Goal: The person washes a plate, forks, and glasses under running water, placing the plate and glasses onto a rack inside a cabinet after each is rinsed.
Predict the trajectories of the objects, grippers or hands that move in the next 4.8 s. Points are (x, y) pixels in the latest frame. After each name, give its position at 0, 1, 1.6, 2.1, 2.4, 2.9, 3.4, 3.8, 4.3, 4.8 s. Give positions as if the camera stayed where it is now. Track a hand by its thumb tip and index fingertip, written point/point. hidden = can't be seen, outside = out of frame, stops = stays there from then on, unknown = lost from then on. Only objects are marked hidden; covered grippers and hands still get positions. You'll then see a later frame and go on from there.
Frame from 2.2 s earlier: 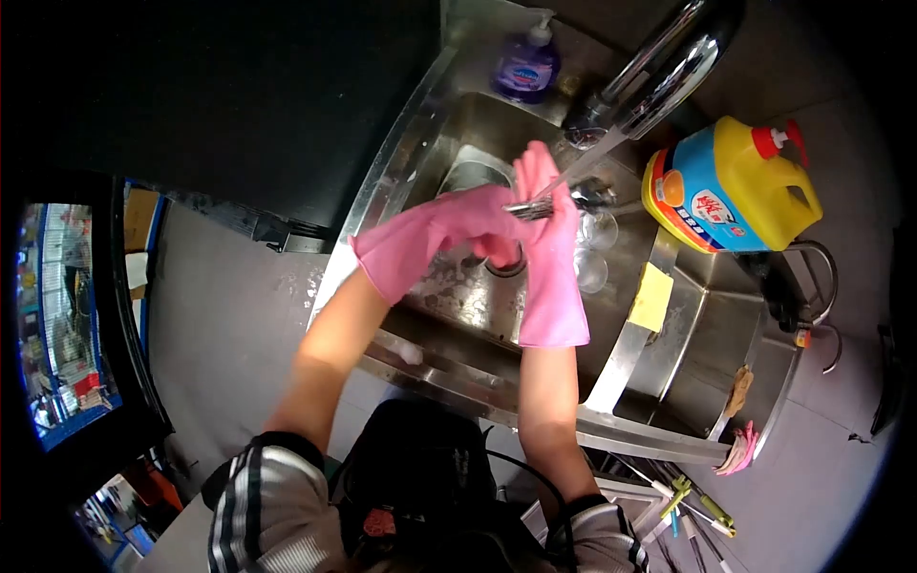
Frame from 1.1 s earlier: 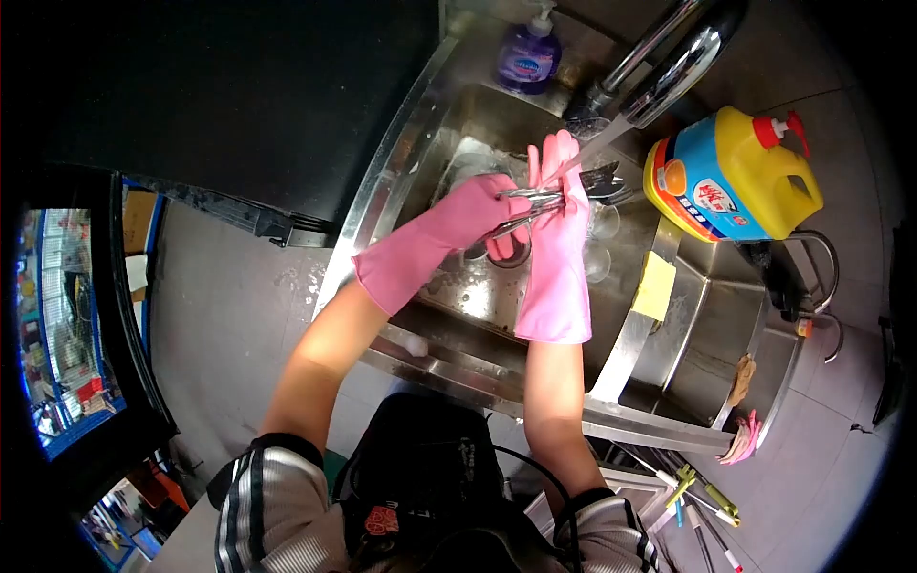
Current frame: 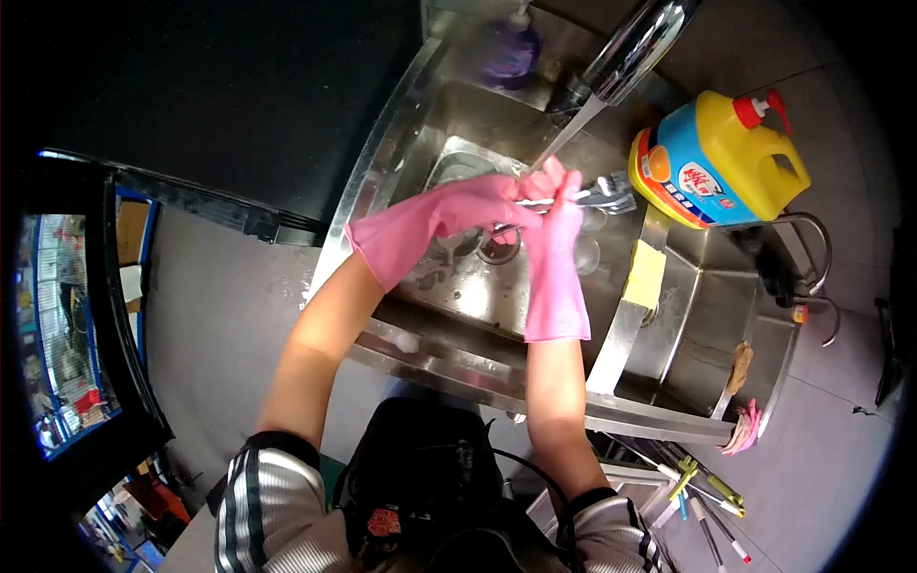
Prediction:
bunch of metal forks and cutlery: (555, 203) (490, 207) (487, 200) (478, 196) (486, 200) (485, 194) (507, 201) (540, 207) (574, 200) (514, 195)
left hand: (543, 221)/(547, 221) (474, 234)/(479, 222) (477, 232)/(492, 239) (478, 217)/(495, 232) (487, 216)/(503, 225) (491, 218)/(499, 239) (502, 217)/(508, 230) (476, 174)/(505, 196) (535, 172)/(543, 174) (483, 238)/(469, 246)
right hand: (579, 175)/(540, 167) (537, 143)/(504, 148) (534, 153)/(518, 144) (523, 163)/(518, 159) (549, 150)/(537, 134) (522, 132)/(483, 144) (532, 151)/(516, 145) (591, 173)/(588, 158) (611, 163)/(583, 159) (512, 169)/(502, 145)

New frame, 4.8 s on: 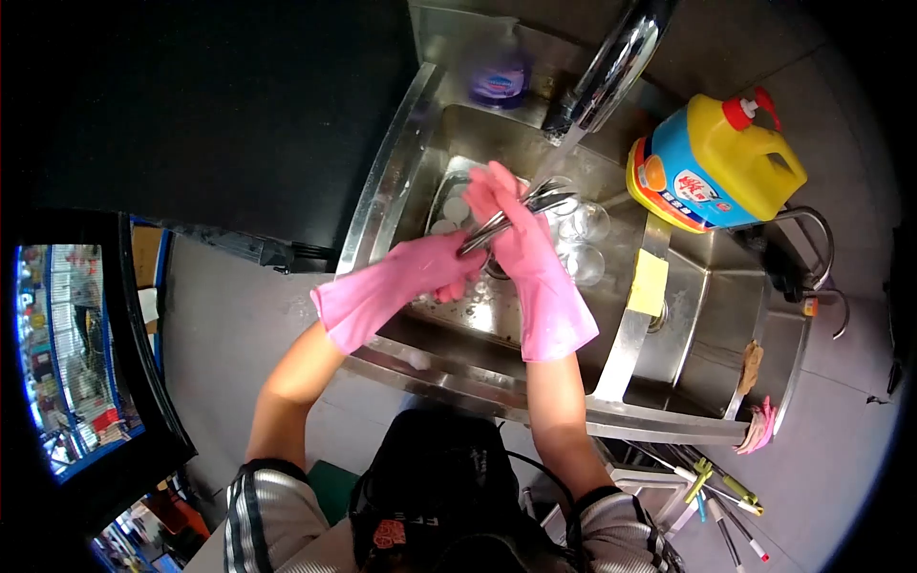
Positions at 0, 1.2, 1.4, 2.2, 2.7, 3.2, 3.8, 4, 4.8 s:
bunch of metal forks and cutlery: (513, 216) (501, 212) (557, 212) (591, 193) (527, 195) (706, 320) hidden hidden hidden
left hand: (486, 260)/(473, 267) (472, 248)/(457, 231) (511, 220)/(517, 204) (515, 162)/(535, 168) (405, 204)/(434, 197) (371, 278)/(412, 267) (319, 315)/(357, 306) (300, 325)/(339, 313) (291, 314)/(325, 306)
right hand: (509, 192)/(499, 168) (556, 161)/(536, 151) (628, 180)/(611, 162) (629, 162)/(601, 172) (597, 183)/(580, 188) (778, 303)/(753, 305) unknown

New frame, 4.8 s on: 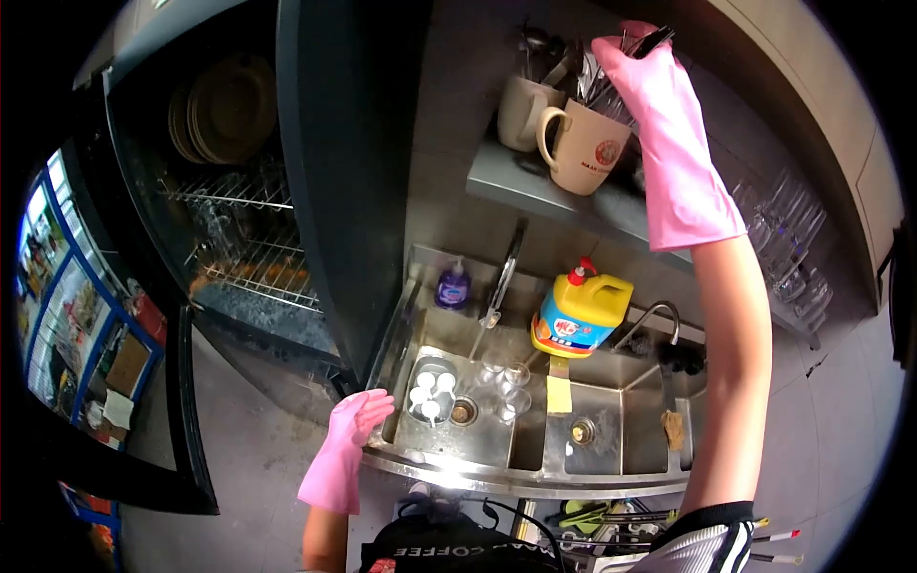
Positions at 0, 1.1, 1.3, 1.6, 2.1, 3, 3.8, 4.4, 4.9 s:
clear drinking glass: (491, 367) (491, 367) (491, 367) (491, 367) (491, 367) (474, 380) (460, 369) (489, 358) (459, 343)
left hand: (364, 392)/(380, 392) (380, 384)/(393, 382) (380, 391)/(389, 389) (408, 385)/(417, 370) (417, 382)/(422, 392) (412, 398)/(414, 395) (449, 403)/(441, 394) (497, 356)/(489, 346) (459, 367)/(464, 354)
right hand: (598, 49)/(638, 41) (699, 183)/(695, 160) (659, 310)/(654, 294) (537, 373)/(532, 370) (475, 357)/(467, 360) (445, 394)/(451, 394) (467, 371)/(465, 371) (506, 361)/(502, 365) (466, 342)/(446, 347)

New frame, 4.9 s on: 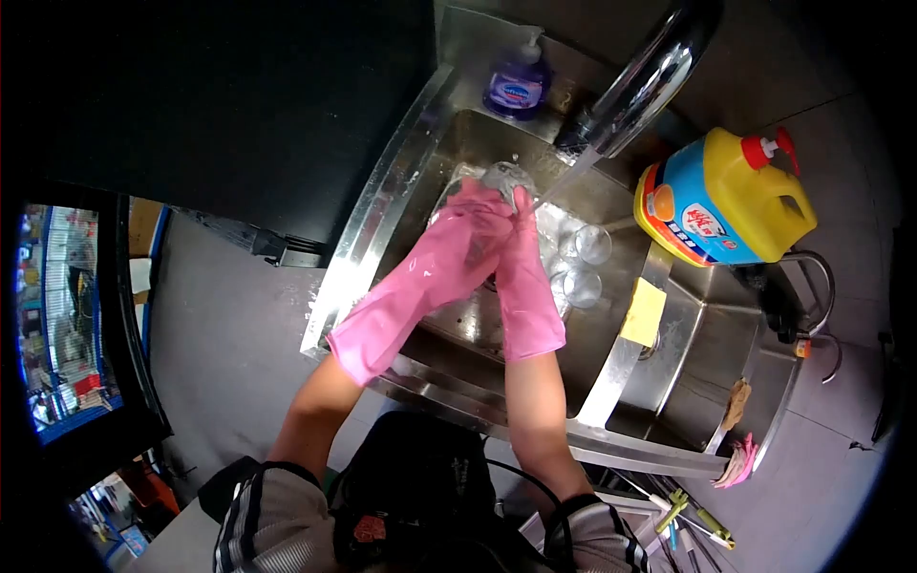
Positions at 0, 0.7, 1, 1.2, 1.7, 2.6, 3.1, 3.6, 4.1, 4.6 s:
clear drinking glass: (507, 188) (532, 226) (530, 231) (531, 235) (532, 234) (517, 225) (535, 242) (532, 239) (548, 229) (536, 225)
left hand: (494, 247)/(507, 225) (515, 231)/(526, 215) (508, 241)/(517, 221) (510, 239)/(523, 214) (507, 242)/(520, 218) (506, 226)/(511, 201) (515, 216)/(494, 203) (508, 191)/(501, 180) (562, 232)/(574, 200) (533, 217)/(540, 209)
right hand: (521, 189)/(483, 189) (533, 248)/(565, 187) (587, 137)/(579, 131) (585, 140)/(575, 141) (585, 146)/(576, 144) (567, 192)/(607, 179) (546, 262)/(524, 241) (487, 237)/(485, 221) (575, 233)/(548, 216) (574, 220)/(585, 197)

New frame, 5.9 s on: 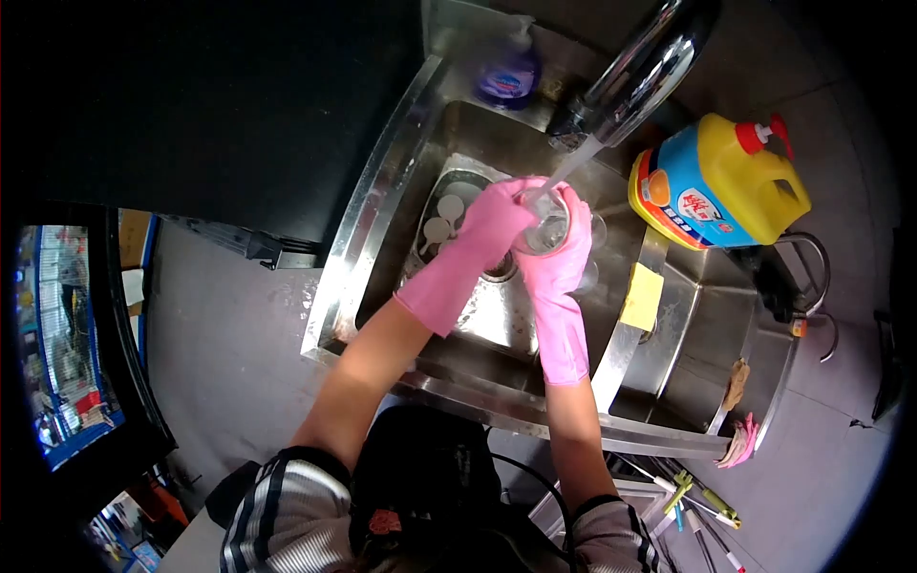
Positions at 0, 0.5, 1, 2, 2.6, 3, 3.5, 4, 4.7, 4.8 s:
clear drinking glass: (540, 222) (536, 209) (519, 204) (503, 208) (507, 219) (534, 199) (546, 235) (499, 207) (547, 201) (550, 212)
left hand: (540, 214)/(541, 197) (498, 185)/(513, 190) (523, 189)/(530, 183) (484, 179)/(488, 180) (486, 194)/(498, 201) (553, 201)/(544, 172) (547, 207)/(536, 217) (512, 242)/(489, 188) (559, 192)/(546, 188) (557, 199)/(537, 190)
right hand: (521, 222)/(561, 191) (499, 212)/(556, 175) (542, 241)/(563, 207) (481, 196)/(486, 199) (501, 203)/(485, 201) (555, 229)/(544, 226) (572, 223)/(561, 238) (504, 170)/(512, 166) (574, 190)/(565, 197) (591, 196)/(576, 193)

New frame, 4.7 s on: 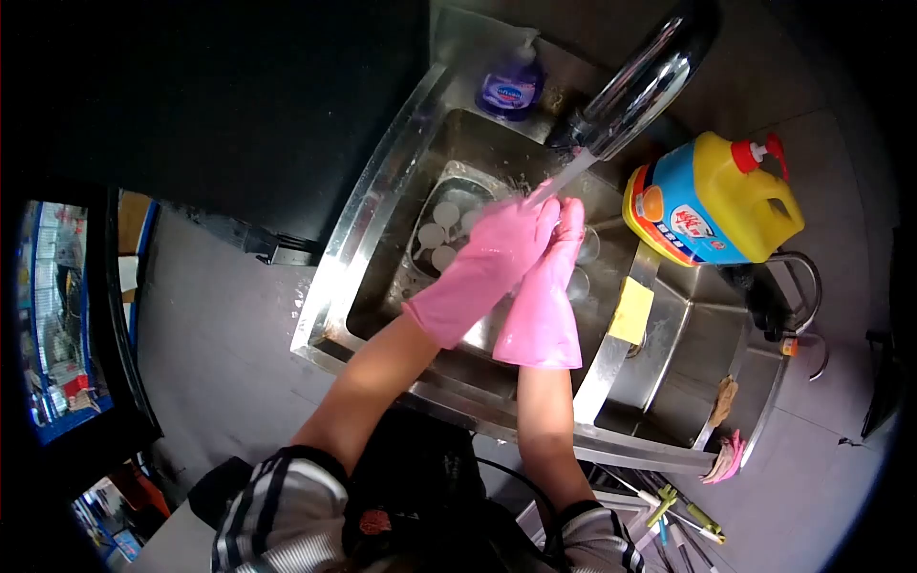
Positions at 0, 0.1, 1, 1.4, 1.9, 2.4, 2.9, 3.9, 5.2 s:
clear drinking glass: (542, 212) (544, 223) (551, 233) (564, 243) (527, 223) (498, 199) (542, 233) (492, 214) (501, 215)
left hand: (554, 203)/(541, 200) (552, 210)/(532, 200) (556, 196)/(534, 213) (575, 230)/(570, 231) (514, 191)/(506, 193) (533, 189)/(559, 195) (525, 199)/(550, 214) (467, 182)/(477, 181) (475, 170)/(483, 176)
right hand: (569, 202)/(559, 209) (586, 209)/(571, 206) (566, 233)/(554, 222) (541, 225)/(525, 216) (568, 219)/(547, 225) (494, 232)/(519, 177) (501, 230)/(567, 205) (470, 211)/(472, 215) (502, 223)/(494, 200)

